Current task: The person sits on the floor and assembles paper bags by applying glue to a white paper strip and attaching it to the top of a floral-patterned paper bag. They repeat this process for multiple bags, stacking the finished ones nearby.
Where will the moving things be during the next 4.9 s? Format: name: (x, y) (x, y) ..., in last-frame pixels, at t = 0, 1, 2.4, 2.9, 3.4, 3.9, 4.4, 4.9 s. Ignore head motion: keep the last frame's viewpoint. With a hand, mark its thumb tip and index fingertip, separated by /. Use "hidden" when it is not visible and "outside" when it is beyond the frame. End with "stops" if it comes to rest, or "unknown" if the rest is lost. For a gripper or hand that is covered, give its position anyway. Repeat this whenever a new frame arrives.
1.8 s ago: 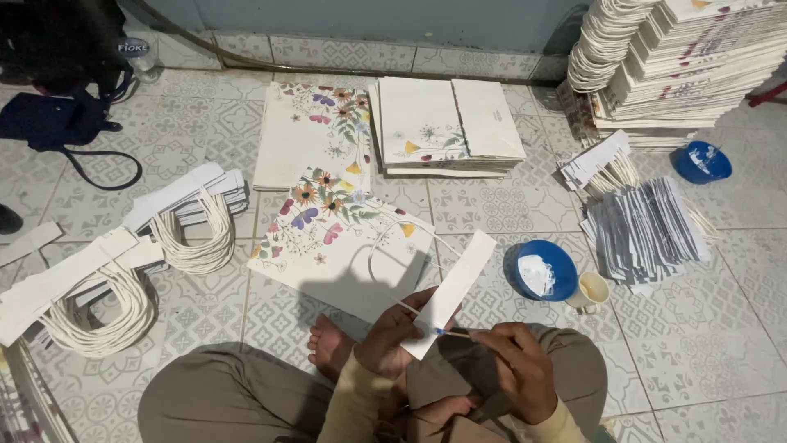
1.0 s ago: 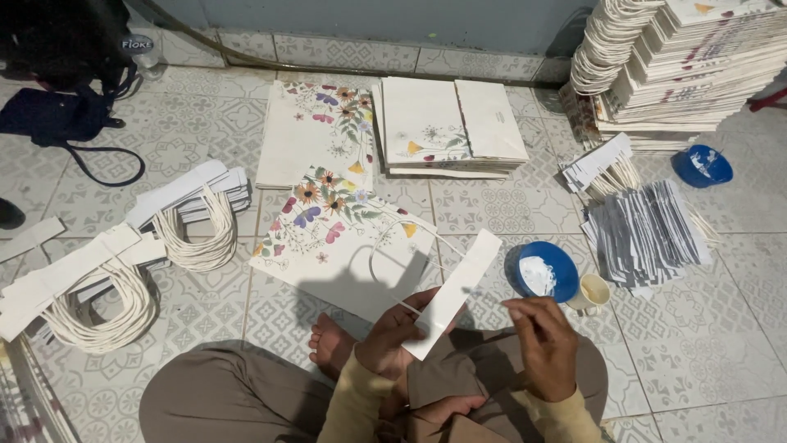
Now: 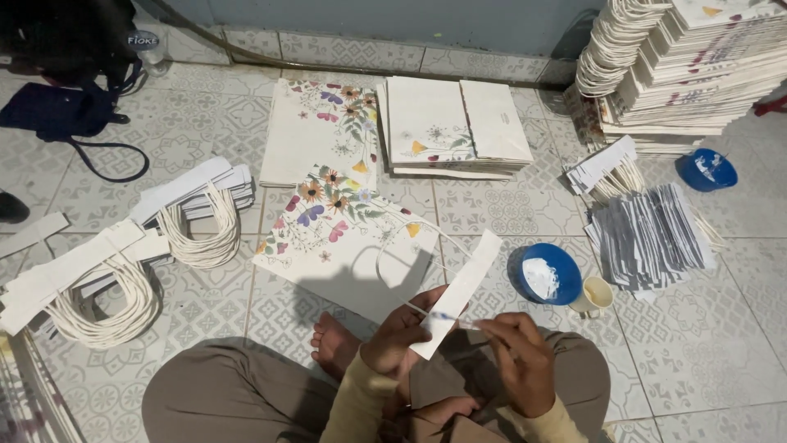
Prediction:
blue-tipped glue brush: (461, 321) (464, 312) (439, 351) (436, 352) (444, 354) (444, 355) (451, 352) (441, 359)
left hand: (429, 341)/(448, 293) (427, 341)/(446, 293) (414, 303)/(445, 285) (419, 300)/(443, 285) (414, 300)/(441, 285) (408, 298)/(435, 283) stops
right hand: (490, 341)/(480, 323) (485, 331)/(480, 314) (465, 372)/(455, 353) (461, 379)/(451, 357) (472, 376)/(463, 358) (475, 382)/(460, 360) (482, 379)/(468, 357) (469, 382)/(457, 364)

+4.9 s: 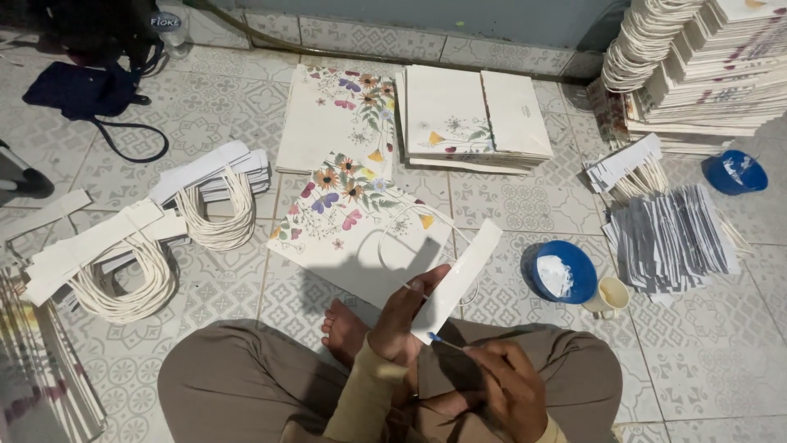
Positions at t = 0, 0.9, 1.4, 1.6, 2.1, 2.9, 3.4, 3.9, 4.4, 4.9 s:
white paper strip with cord handle: (451, 279) (427, 277) (478, 244) (496, 218) (561, 236) (587, 239) (434, 294) (426, 280) stops
blue-tipped glue brush: (453, 346) (569, 265) (566, 276) stops
left hand: (417, 286)/(444, 273) (425, 291)/(437, 269) (453, 284)/(485, 266) (445, 284)/(458, 261) (424, 298)/(433, 284) (414, 277)/(413, 258) (398, 280)/(402, 264) stops
right hand: (480, 370)/(468, 352) (593, 275)/(588, 266) (505, 265)/(500, 260) (537, 237)/(533, 233) (565, 231)/(562, 229) (569, 234)/(568, 235) (467, 281)/(462, 279) (470, 254)/(462, 253) (451, 270)/(445, 263) (447, 273)/(440, 265)

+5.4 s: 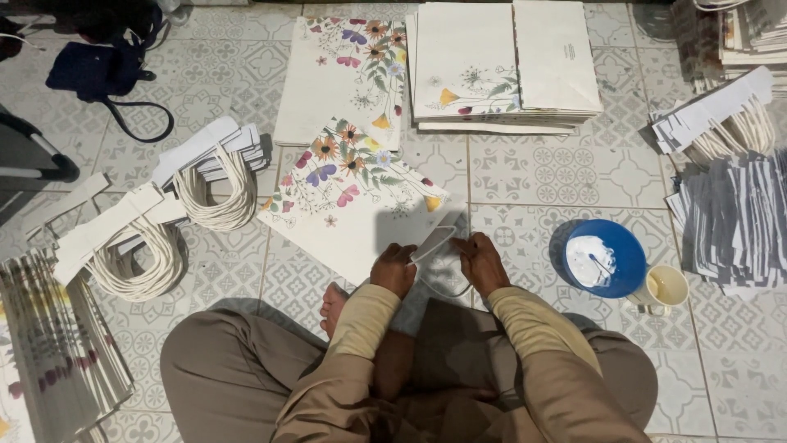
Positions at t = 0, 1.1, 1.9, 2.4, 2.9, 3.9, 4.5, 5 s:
white paper strip with cord handle: (435, 262) (437, 262) (437, 261) (443, 257) (452, 263) (447, 261) (442, 256) (442, 257)
left hand: (409, 264)/(414, 248) (413, 269)/(417, 252) (412, 267)/(417, 252) (422, 280)/(419, 251) (450, 250)/(428, 237) (426, 289)/(423, 249) (414, 263)/(417, 249) (412, 263)/(415, 250)
right hand: (459, 253)/(463, 245) (464, 252)/(461, 251) (463, 251)/(459, 251) (468, 253)/(459, 245) (475, 256)/(469, 242) (473, 252)/(467, 241) stops

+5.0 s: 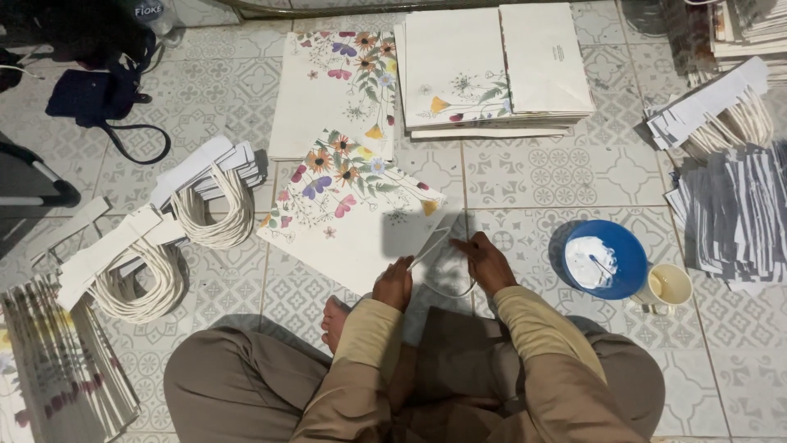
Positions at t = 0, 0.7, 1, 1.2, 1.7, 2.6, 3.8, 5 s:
left hand: (409, 272)/(411, 259) (410, 272)/(411, 259) (410, 271)/(413, 257) (410, 270)/(412, 255) (411, 271)/(413, 256) (432, 276)/(429, 248) (440, 263)/(440, 236) (441, 257)/(438, 230)
right hand: (470, 254)/(455, 242) (461, 259)/(453, 248) (432, 288)/(426, 282) (444, 291)/(426, 280) (435, 283)/(430, 286) (475, 253)/(470, 253) (478, 272)/(472, 229) (461, 292)/(460, 291)

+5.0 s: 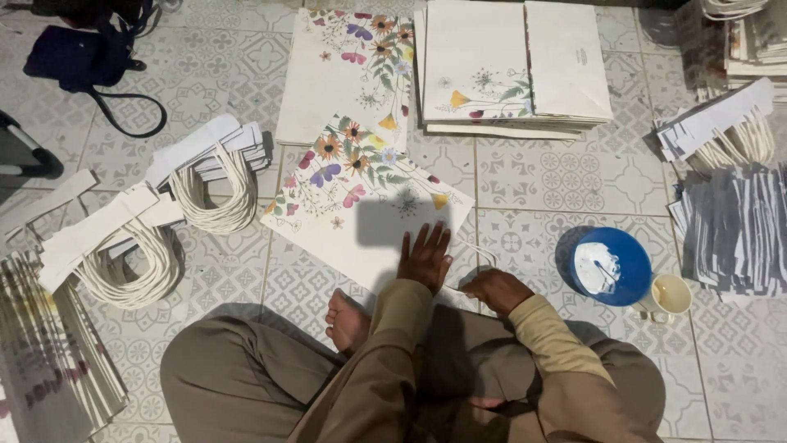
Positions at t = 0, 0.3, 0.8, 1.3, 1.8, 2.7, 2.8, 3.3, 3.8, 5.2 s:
white paper strip with cord handle: (461, 266) (462, 267) (464, 268) (465, 270) (455, 256) (449, 259) (446, 261) (454, 262) (537, 257) (653, 87)
floral paper bag: (366, 210) (367, 211) (366, 209) (368, 209) (366, 213) (376, 208) (376, 211) (376, 211) (374, 206) (384, 207)
left hand: (451, 258)/(450, 230) (450, 253)/(449, 229) (460, 251)/(459, 222) (459, 248)/(455, 221) (425, 270)/(423, 252) (414, 269)/(418, 254) (415, 274)/(416, 255) (416, 269)/(418, 254) (425, 267)/(424, 257) (435, 278)/(427, 254)
right hand: (469, 295)/(468, 293) (502, 254)/(492, 243) (490, 270)/(490, 253) (495, 265)/(490, 254) (504, 228)/(484, 237) (474, 250)/(470, 248) (472, 250)/(467, 249) (481, 258)/(478, 261) (562, 270)/(557, 259) (639, 127)/(636, 120)

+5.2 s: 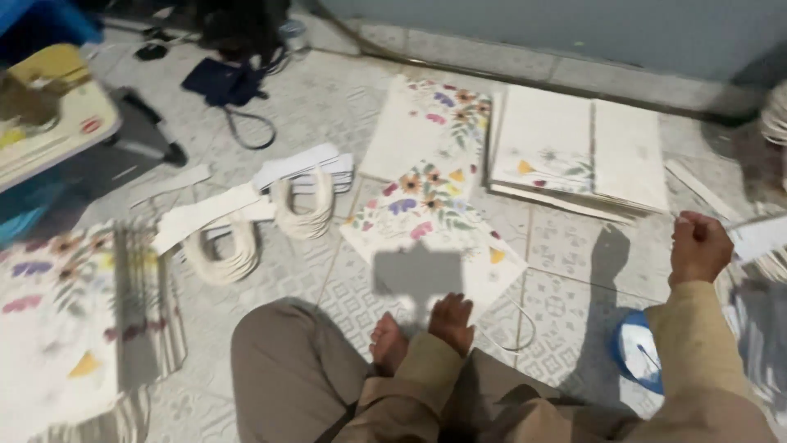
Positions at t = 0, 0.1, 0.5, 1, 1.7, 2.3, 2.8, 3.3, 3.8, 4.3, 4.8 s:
blue-tipped glue brush: (648, 357) hidden hidden hidden hidden (619, 346) (654, 352) (651, 351) (649, 344) stops
white paper strip with cord handle: (209, 214) (209, 214) (209, 214) (200, 223) (268, 215) (440, 350) (441, 301) (481, 301) (491, 298) (495, 298) (504, 291)
left hand: (473, 326)/(471, 301) (467, 328)/(466, 300) (361, 272)/(353, 257) (216, 288)/(201, 283) (228, 266)/(249, 247) (423, 325)/(432, 330) (423, 303)/(439, 309) (478, 309)/(493, 300) (481, 316)/(494, 307) (485, 316)/(496, 306) (482, 302)/(499, 295)
right hand: (686, 222)/(684, 216) (617, 207)/(619, 202) (353, 223)/(349, 217) (248, 241)/(253, 232) (312, 250)/(314, 243) (612, 350)/(619, 340) (671, 357)/(671, 365) (671, 362)/(658, 361) (670, 359)/(663, 355) (662, 358)/(653, 355) (664, 358)/(656, 352)

